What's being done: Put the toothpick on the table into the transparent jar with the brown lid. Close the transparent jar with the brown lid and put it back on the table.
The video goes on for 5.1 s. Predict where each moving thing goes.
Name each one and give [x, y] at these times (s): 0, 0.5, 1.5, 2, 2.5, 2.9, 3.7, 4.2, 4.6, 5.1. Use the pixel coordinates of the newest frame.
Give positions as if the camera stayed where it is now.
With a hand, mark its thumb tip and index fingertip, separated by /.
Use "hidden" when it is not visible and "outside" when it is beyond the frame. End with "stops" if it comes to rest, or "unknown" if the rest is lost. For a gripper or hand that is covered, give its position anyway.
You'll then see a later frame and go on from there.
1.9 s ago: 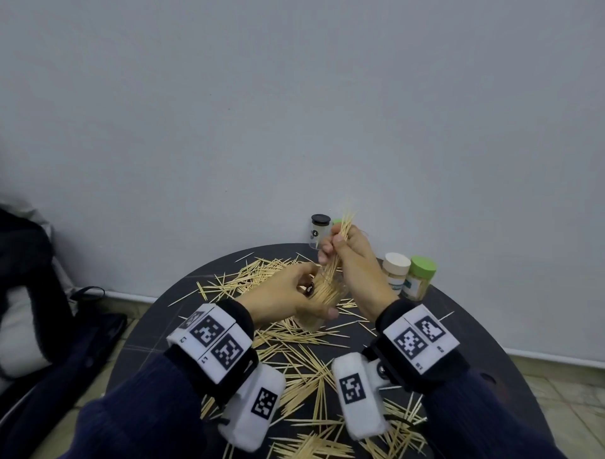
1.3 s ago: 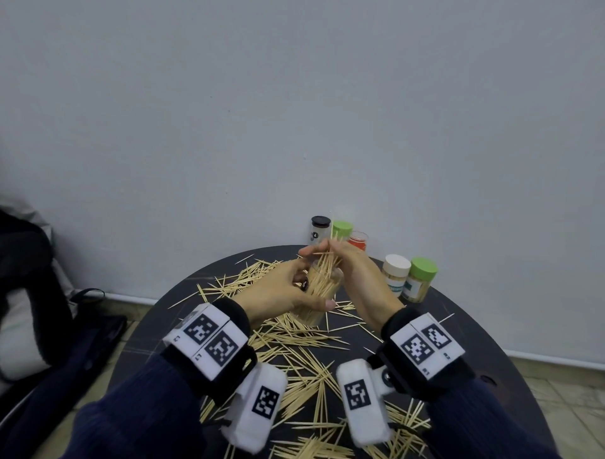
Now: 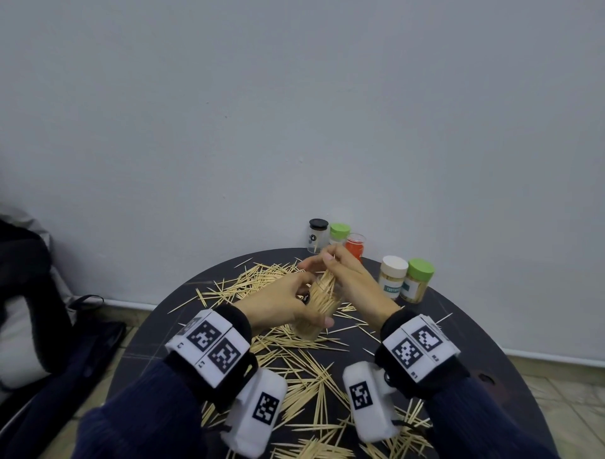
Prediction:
transparent jar (brown-lid jar): [312, 317] [307, 308] [303, 290] [302, 292] [300, 297] [313, 292] [328, 293] [414, 312] [433, 324] [392, 309]
brown lid: [488, 382] [488, 382] hidden hidden hidden hidden hidden [492, 388] [492, 389] [431, 293]
bunch of toothpicks: [321, 292] [312, 283] [304, 282] [304, 283] [302, 288] [314, 286] [330, 285] [415, 303] [432, 315] hidden
left hand: [332, 321]/[330, 293] [327, 304]/[321, 282] [321, 290]/[313, 269] [319, 292]/[311, 272] [318, 304]/[311, 270] [314, 323]/[328, 285] [345, 305]/[339, 270] [431, 328]/[422, 288] [449, 341]/[438, 299] [406, 316]/[398, 282]
right hand: [321, 250]/[311, 260] [318, 251]/[293, 250] [324, 248]/[303, 245] [317, 252]/[295, 251] [313, 262]/[291, 270] [304, 296]/[305, 260] [370, 286]/[367, 276] [484, 401]/[454, 354] [483, 404]/[463, 372] [408, 275]/[402, 268]

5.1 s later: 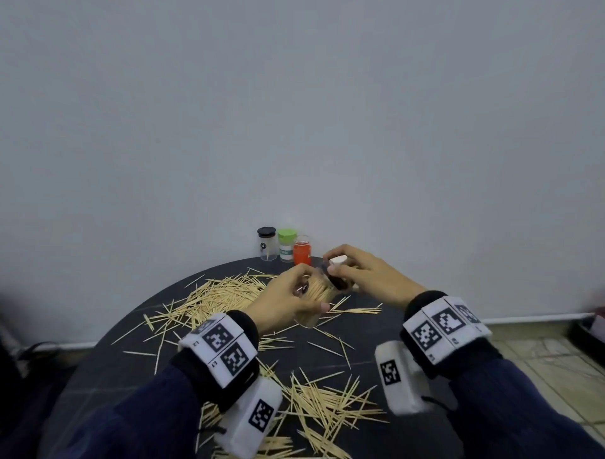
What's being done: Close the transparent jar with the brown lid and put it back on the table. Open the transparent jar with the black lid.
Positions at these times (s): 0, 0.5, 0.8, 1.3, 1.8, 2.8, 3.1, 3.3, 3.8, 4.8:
transparent jar (brown-lid jar): [314, 299] [302, 297] [311, 294] [351, 269] [364, 286] stops
brown lid: [336, 277] [317, 276] [323, 269] [354, 246] [366, 269] stops
transparent jar (black-lid jar): [268, 247] [268, 247] [268, 247] [268, 247] [268, 247] [268, 247] [269, 247] [271, 247] [273, 252] [253, 254]
left hand: [330, 303]/[323, 274] [318, 301]/[313, 266] [327, 298]/[319, 266] [363, 274]/[347, 250] [372, 293]/[359, 269] [306, 266]/[305, 251] [278, 251]/[278, 238] [268, 242]/[268, 228] [273, 243]/[273, 227] [270, 250]/[265, 224]
right hand: [327, 265]/[320, 260] [306, 269]/[303, 263] [310, 276]/[311, 256] [384, 297]/[375, 299] [391, 300]/[381, 303] [359, 298]/[351, 301] [329, 289]/[321, 292] [310, 284]/[303, 288] [297, 284]/[291, 288] [292, 281]/[284, 283]

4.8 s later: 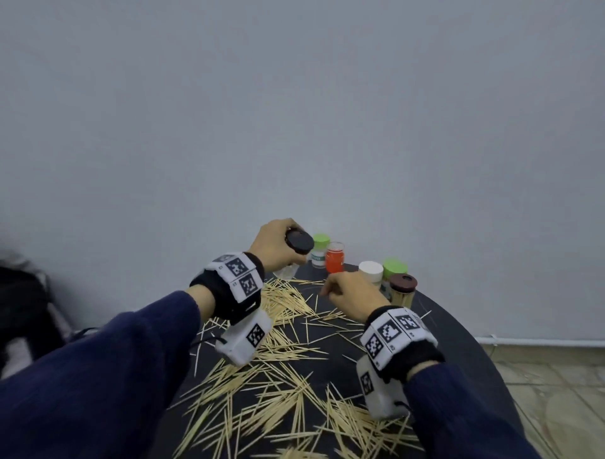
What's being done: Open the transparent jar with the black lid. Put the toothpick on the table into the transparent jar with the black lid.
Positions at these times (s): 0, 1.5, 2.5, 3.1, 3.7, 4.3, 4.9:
transparent jar (black-lid jar): [289, 262] [319, 328] [318, 307] [317, 304] [292, 295] [229, 285] [199, 279]
black lid: [299, 240] [346, 289] [412, 370] [412, 370] hidden hidden hidden
left hand: [308, 260]/[304, 233] [343, 338]/[339, 304] [336, 307]/[329, 280] [333, 304]/[328, 279] [311, 295]/[305, 270] [246, 280]/[239, 257] [212, 272]/[207, 252]
right hand: [329, 293]/[320, 294] [334, 303]/[337, 286] [426, 328]/[412, 314] [408, 337]/[402, 331] [352, 349]/[351, 346] [290, 340]/[289, 313] [263, 333]/[244, 285]

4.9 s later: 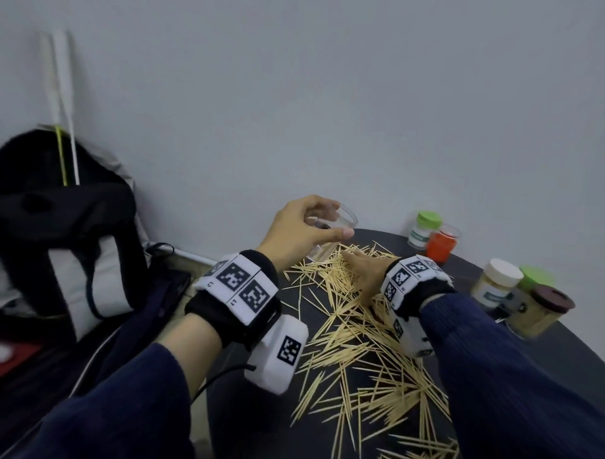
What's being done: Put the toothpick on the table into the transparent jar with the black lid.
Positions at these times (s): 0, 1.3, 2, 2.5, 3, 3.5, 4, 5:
transparent jar (black-lid jar): [329, 233] [361, 253] [391, 261] [407, 288] [415, 306] [438, 320] [438, 320] [432, 304]
bunch of toothpicks: hidden [361, 296] [427, 274] [471, 261] [465, 267] [468, 270] [462, 285] [435, 305]
left hand: [353, 229]/[340, 203] [389, 253]/[373, 226] [418, 258]/[404, 232] [438, 293]/[428, 264] [451, 310]/[442, 280] [472, 318]/[464, 301] [471, 306]/[467, 297] [464, 299]/[448, 281]
right hand: [360, 305]/[341, 247] [373, 295]/[367, 281] [424, 262]/[410, 259] [469, 244]/[467, 236] [466, 245]/[465, 238] [471, 248]/[469, 237] [468, 249]/[460, 239] [459, 270]/[454, 251]

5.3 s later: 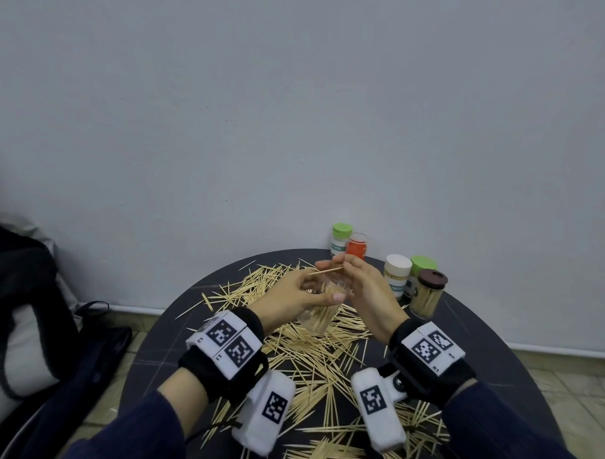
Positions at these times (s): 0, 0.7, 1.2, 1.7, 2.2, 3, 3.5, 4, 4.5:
transparent jar (black-lid jar): [321, 306] [314, 300] [293, 285] [292, 286] [306, 292] [306, 293] [305, 295] [303, 293] [307, 304]
bunch of toothpicks: [323, 308] [315, 302] [295, 288] [294, 289] [309, 295] [308, 297] [307, 298] [305, 296] [308, 307]
bunch of toothpicks: hidden hidden hidden hidden hidden [318, 339] [321, 334] [338, 296] [358, 270]
left hand: [343, 295]/[338, 281] [334, 290]/[326, 274] [314, 275]/[302, 261] [312, 276]/[300, 262] [327, 284]/[315, 268] [328, 285]/[315, 268] [327, 286]/[316, 270] [325, 285]/[314, 267] [328, 297]/[320, 277]
right hand: [341, 263]/[329, 261] [342, 257]/[330, 249] [310, 350]/[318, 303] [311, 349]/[317, 329] [326, 343]/[318, 325] [321, 354]/[330, 328] [327, 334]/[328, 326] [342, 302]/[342, 308] [348, 265]/[341, 265]

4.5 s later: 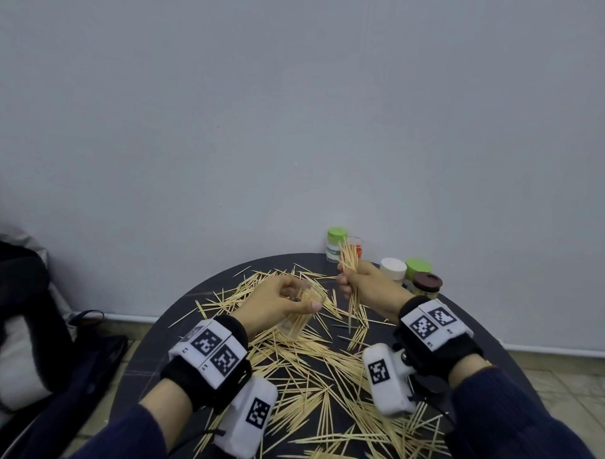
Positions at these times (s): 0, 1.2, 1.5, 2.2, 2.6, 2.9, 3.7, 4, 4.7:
transparent jar (black-lid jar): [301, 310] [301, 304] [299, 302] [287, 282] [294, 287] [298, 289] [297, 290] [295, 290] [260, 279]
bunch of toothpicks: [352, 274] [314, 283] [303, 297] [291, 281] [299, 287] [303, 290] [301, 291] [301, 291] [262, 281]
left hand: [321, 302]/[313, 282] [320, 290]/[317, 276] [317, 286]/[312, 270] [306, 296]/[300, 267] [317, 307]/[312, 273] [319, 308]/[315, 275] [318, 307]/[314, 276] [313, 306]/[307, 274] [278, 291]/[270, 263]
right hand: [342, 269]/[335, 269] [316, 250]/[303, 257] [312, 258]/[300, 268] [301, 279]/[300, 270] [307, 284]/[309, 280] [308, 287]/[308, 283] [302, 282]/[298, 280] [312, 273]/[306, 275] [272, 352]/[287, 318]

